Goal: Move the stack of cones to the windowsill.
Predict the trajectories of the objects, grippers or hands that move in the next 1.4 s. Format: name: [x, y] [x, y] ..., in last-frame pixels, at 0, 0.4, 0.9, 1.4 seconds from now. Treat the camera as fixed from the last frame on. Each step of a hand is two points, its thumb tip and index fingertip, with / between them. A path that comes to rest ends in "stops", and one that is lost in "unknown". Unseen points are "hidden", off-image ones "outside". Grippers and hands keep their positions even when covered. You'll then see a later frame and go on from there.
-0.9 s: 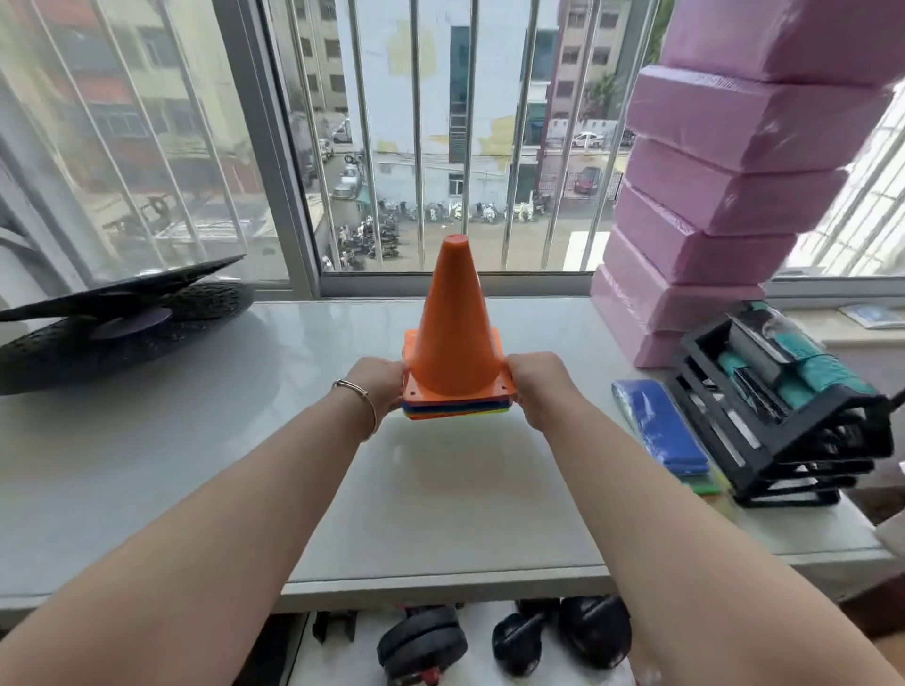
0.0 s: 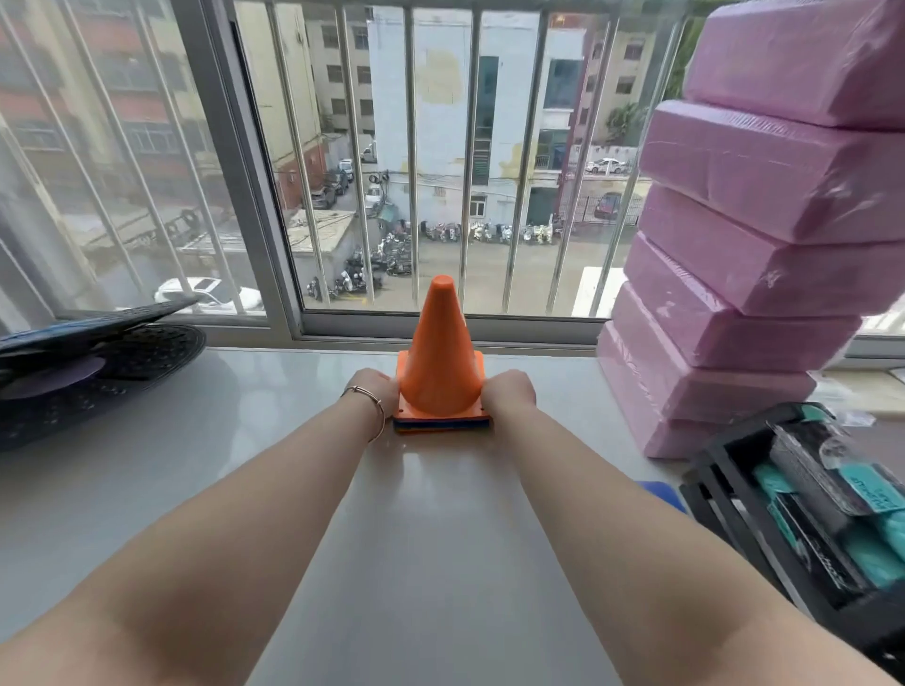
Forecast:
left hand: [397, 386]/[398, 399] [402, 369]/[402, 385] [396, 373]/[398, 389] [401, 373]/[409, 375]

